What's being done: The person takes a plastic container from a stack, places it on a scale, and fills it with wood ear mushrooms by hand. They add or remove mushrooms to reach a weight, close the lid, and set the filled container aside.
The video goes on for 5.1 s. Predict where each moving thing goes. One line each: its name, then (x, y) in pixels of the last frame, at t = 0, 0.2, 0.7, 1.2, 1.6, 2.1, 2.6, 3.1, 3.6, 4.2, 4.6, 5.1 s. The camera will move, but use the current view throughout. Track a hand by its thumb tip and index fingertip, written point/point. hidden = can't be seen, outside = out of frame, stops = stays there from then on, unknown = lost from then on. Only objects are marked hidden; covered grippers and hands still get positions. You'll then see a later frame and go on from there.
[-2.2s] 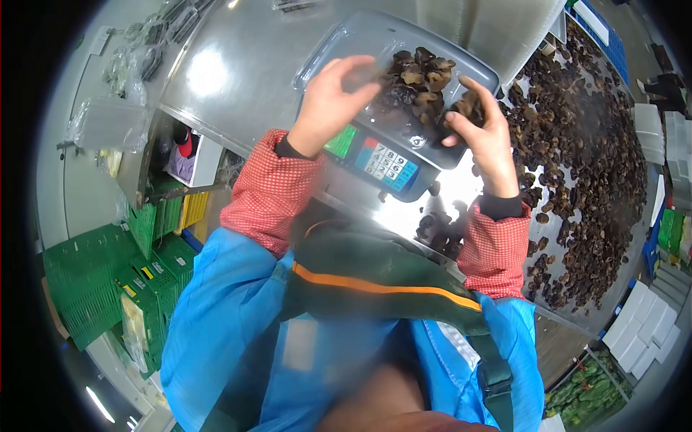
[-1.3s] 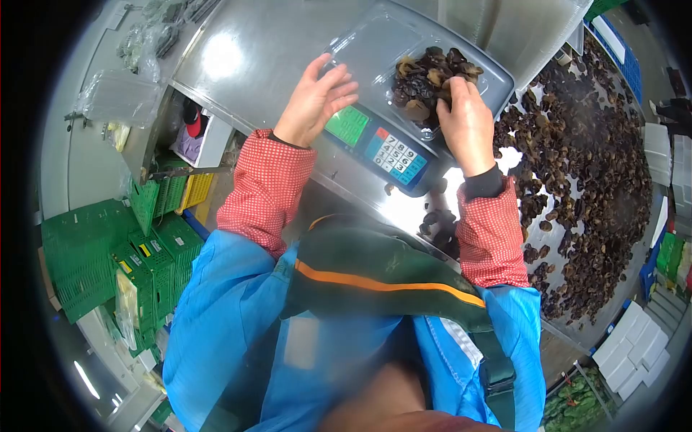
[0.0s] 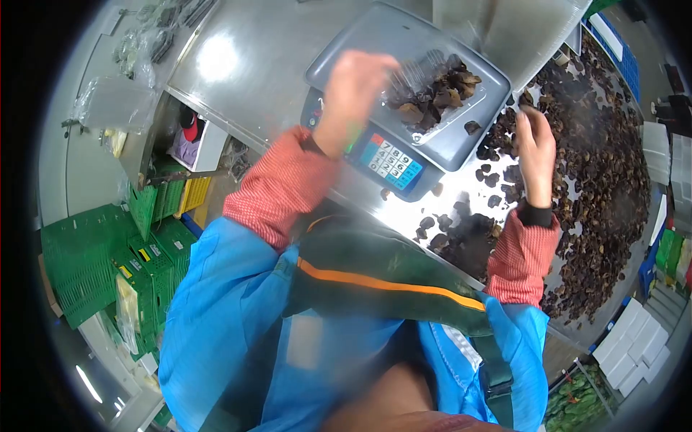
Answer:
clear plastic clamshell container: (429, 93) (427, 86) (413, 70) (287, 32) outside stops
clear plastic clamshell container: hidden hidden hidden hidden outside (440, 14) (392, 68) stops
portion of wood ear mushrooms: (435, 93) (433, 82) (416, 65) (286, 30) outside outside stops
portion of wood ear mushrooms: hidden hidden hidden hidden hidden hidden hidden hidden hidden (552, 208) (547, 203) (504, 97)
left hand: (381, 76)/(380, 58) (408, 131)/(412, 106) (360, 88)/(345, 55) (266, 37)/(276, 40) outside/(313, 6) (341, 98)/(362, 67) (456, 214)/(471, 210) (510, 231)/(516, 225) (528, 195)/(544, 163) (529, 204)/(563, 182) (530, 209)/(553, 186) (476, 115)/(507, 69)
right hand: (518, 114)/(523, 109) (487, 84)/(482, 87) (478, 86)/(474, 85) outside outside/(555, 4) (436, 62)/(438, 56) (531, 218)/(560, 218) (554, 267)/(572, 266) (560, 232)/(579, 227) (540, 231)/(568, 218) (540, 216)/(558, 195) (495, 116)/(524, 78)

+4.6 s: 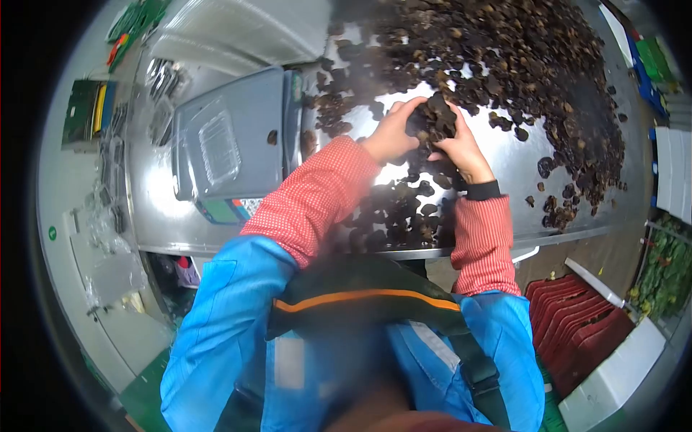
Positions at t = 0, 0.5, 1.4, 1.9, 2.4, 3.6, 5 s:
clear plastic clamshell container: (212, 149) (212, 149) (212, 149) (212, 149) (212, 149) (212, 149) (190, 133)
portion of wood ear mushrooms: (432, 120) (226, 116) (192, 156) (194, 153) (204, 140) (204, 140) (182, 138)
left hand: (415, 142)/(423, 98) (226, 149)/(206, 99) (178, 185)/(166, 170) (192, 186)/(186, 178) (203, 188)/(195, 187) (154, 193)/(169, 183) (175, 184)/(164, 167)
right hand: (432, 140)/(439, 101) (232, 137)/(225, 83) (219, 128)/(221, 119) (205, 172)/(194, 148) (315, 117)/(319, 92) (312, 143)/(322, 129) (216, 105)/(217, 106)

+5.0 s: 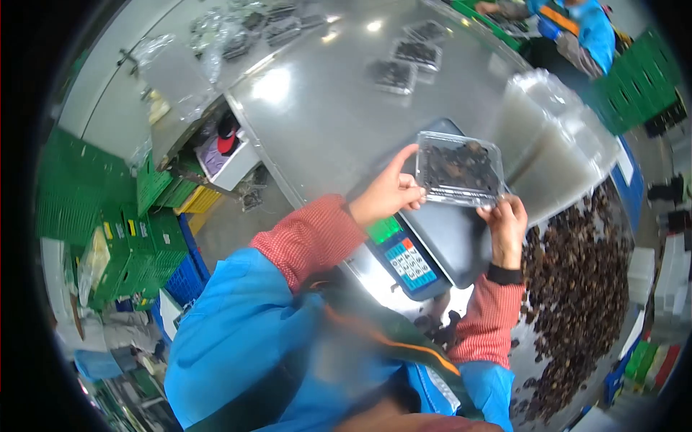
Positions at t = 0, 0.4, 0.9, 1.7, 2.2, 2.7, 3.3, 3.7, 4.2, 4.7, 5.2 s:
clear plastic clamshell container: (458, 170) (372, 116) (386, 80) (399, 72) (399, 72) hidden hidden hidden hidden hidden hidden
clear plastic clamshell container: hidden hidden (574, 124) (462, 173) (450, 202) stops
portion of wood ear mushrooms: (458, 168) (374, 118) (386, 80) (399, 72) (399, 72) hidden hidden hidden hidden hidden hidden
portion of wood ear mushrooms: hidden hidden hidden hidden hidden hidden hidden (546, 330) (537, 309) (539, 318) (488, 219)
left hand: (421, 186)/(411, 146) (342, 110)/(350, 109) (387, 96)/(382, 95) (434, 260)/(464, 250) (494, 319)/(502, 313) (506, 335)/(509, 329) (504, 331)/(507, 326) (521, 324)/(535, 309) (522, 309)/(548, 297) (527, 325)/(556, 308) (482, 247)/(505, 202)
right hand: (500, 197)/(497, 196) (477, 152)/(484, 137) (575, 151)/(580, 150) (444, 205)/(451, 197) (552, 328)/(573, 330) (543, 320)/(559, 315) (565, 318)/(577, 319) (533, 347)/(563, 338) (526, 324)/(550, 310) (531, 330)/(548, 314) (492, 251)/(519, 216)

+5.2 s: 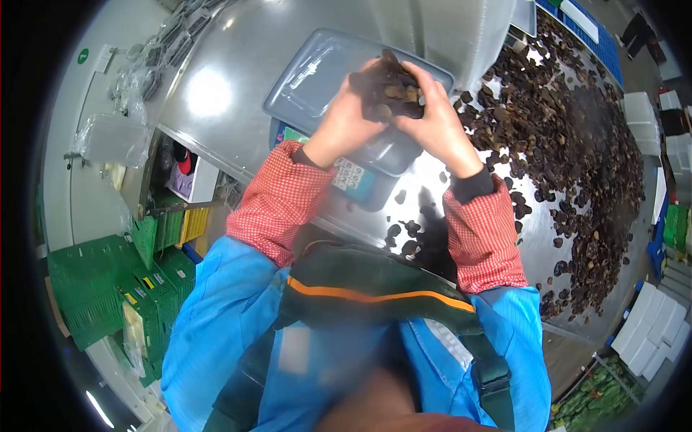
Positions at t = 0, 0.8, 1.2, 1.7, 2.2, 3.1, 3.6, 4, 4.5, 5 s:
clear plastic clamshell container: (341, 89) (341, 89) (341, 89) (360, 95) (376, 100) (389, 97) (331, 14) outside stops
clear plastic clamshell container: hidden hidden hidden hidden hidden hidden hidden outside (348, 71) (354, 101)
portion of wood ear mushrooms: (388, 90) (377, 103) (377, 103) (377, 103) (377, 97) (386, 95) (332, 11) outside stops
left hand: (388, 118)/(384, 60) (282, 102)/(277, 88) (271, 92)/(278, 98) (275, 81)/(282, 91) (349, 143)/(342, 115) (332, 81)/(327, 70) (283, 22)/(284, 28) (329, 76)/(336, 53) (387, 210)/(418, 191) (497, 156)/(489, 122)
right hand: (402, 118)/(412, 66) (434, 143)/(439, 126) (430, 136)/(434, 122) (425, 109)/(435, 102) (431, 90)/(434, 91) (422, 117)/(434, 109) outside outside (367, 110)/(371, 105) (542, 187)/(571, 175)

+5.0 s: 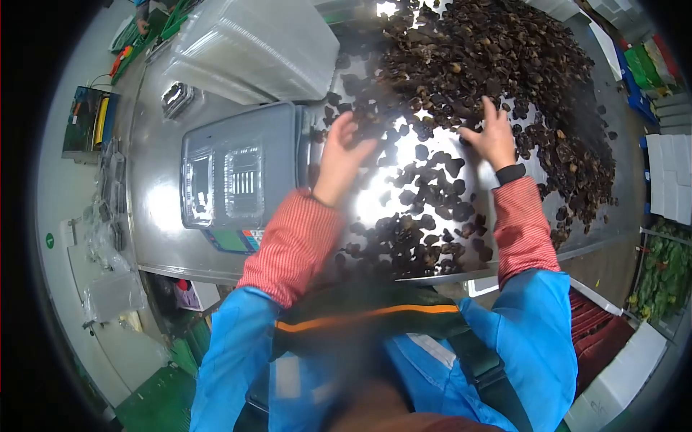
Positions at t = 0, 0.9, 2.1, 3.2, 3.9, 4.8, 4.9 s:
portion of wood ear mushrooms: hidden (427, 113) (233, 174) stops
left hand: (372, 142)/(350, 115) (422, 132)/(418, 95) (244, 201)/(230, 174) (181, 234)/(181, 223) (177, 223)/(191, 216) (168, 214)/(184, 213) (165, 214)/(177, 203)
right hand: (459, 130)/(483, 96) (423, 124)/(423, 96) (339, 144)/(338, 118) (284, 156)/(285, 144) (250, 177)/(251, 168) (292, 169)/(296, 159) (289, 157)/(293, 148)

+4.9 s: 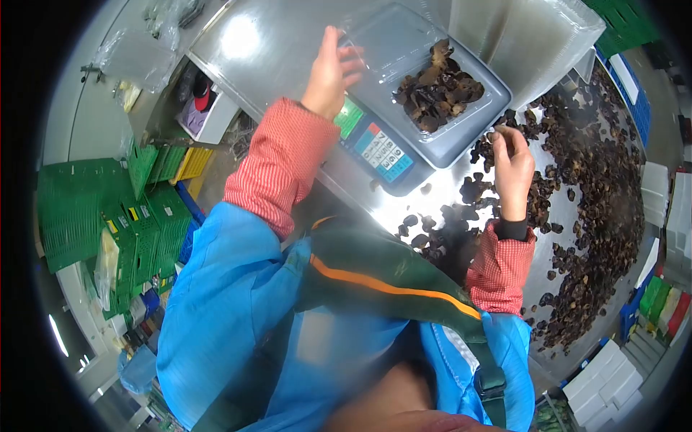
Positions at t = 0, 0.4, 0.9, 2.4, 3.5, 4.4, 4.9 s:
clear plastic clamshell container: (418, 80) (431, 84) (404, 71) outside stops
portion of wood ear mushrooms: (438, 90) (433, 78) (405, 68) outside stops
portion of wood ear mushrooms: hidden hidden hidden hidden (548, 247) (540, 249) (535, 235)
left hand: (345, 34)/(347, 39) (401, 116)/(399, 87) (363, 48)/(358, 35) (486, 222)/(504, 211) (526, 251)/(528, 245) (515, 227)/(544, 208) (519, 232)/(546, 224)
right hand: (498, 133)/(499, 129) (486, 96)/(483, 97) (480, 77)/(477, 76) (480, 165)/(505, 144) (554, 267)/(576, 262) (530, 277)/(563, 273) (527, 242)/(550, 231)

